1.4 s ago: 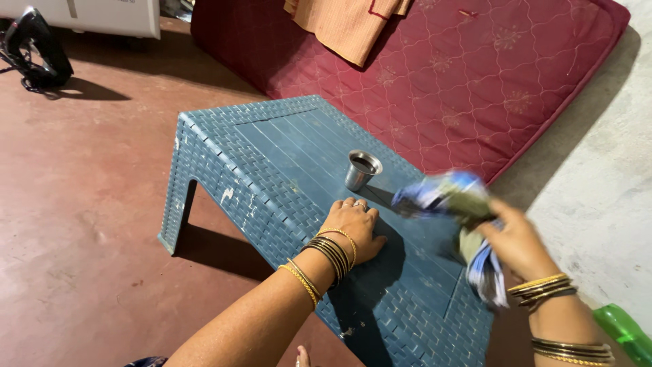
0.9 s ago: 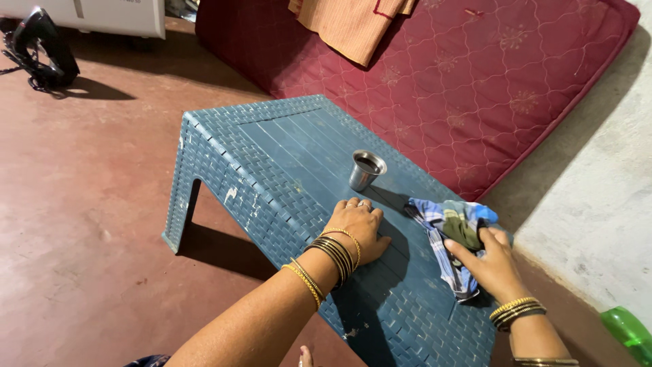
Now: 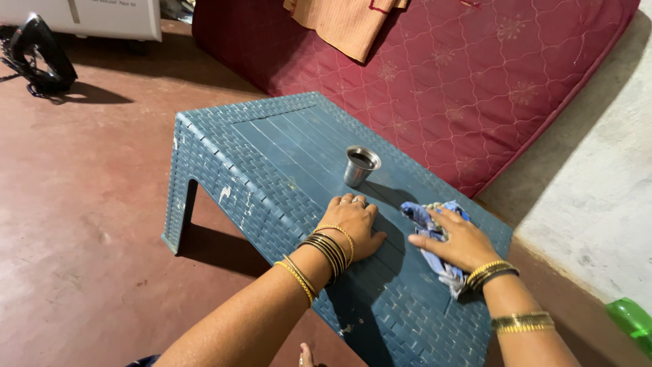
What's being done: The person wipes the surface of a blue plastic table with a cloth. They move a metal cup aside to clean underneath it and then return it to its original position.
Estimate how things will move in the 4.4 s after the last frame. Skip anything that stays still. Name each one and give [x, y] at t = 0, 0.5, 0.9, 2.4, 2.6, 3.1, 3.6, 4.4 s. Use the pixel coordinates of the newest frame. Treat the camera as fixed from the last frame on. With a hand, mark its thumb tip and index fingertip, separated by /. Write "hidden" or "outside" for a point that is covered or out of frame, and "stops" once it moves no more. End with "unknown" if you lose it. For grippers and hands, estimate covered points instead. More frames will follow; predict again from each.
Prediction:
blue checked cloth: [438, 236] [447, 252] [462, 232] [475, 258] [481, 238] [486, 223] [477, 256] [465, 255]
left hand: [383, 237]/[368, 215] [413, 237]/[413, 218] [426, 236]/[416, 211] stops
right hand: [415, 241]/[429, 211] [428, 256]/[434, 234] [450, 230]/[454, 214] [469, 263]/[474, 247] [471, 241]/[480, 227] [475, 221]/[489, 214] [463, 260]/[474, 246] [451, 257]/[459, 244]

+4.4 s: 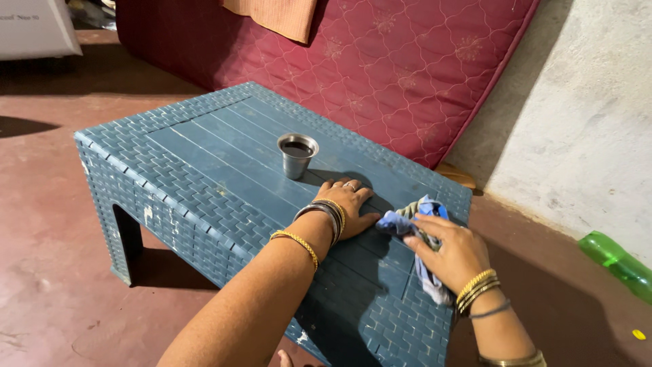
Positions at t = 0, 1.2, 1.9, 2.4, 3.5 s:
blue checked cloth: [422, 234] [448, 199] [425, 290] [432, 257] [423, 194]
right hand: [408, 240]/[416, 224] [438, 194]/[450, 184] [413, 310]/[424, 279] [427, 266]/[429, 244] [411, 192]/[417, 178]

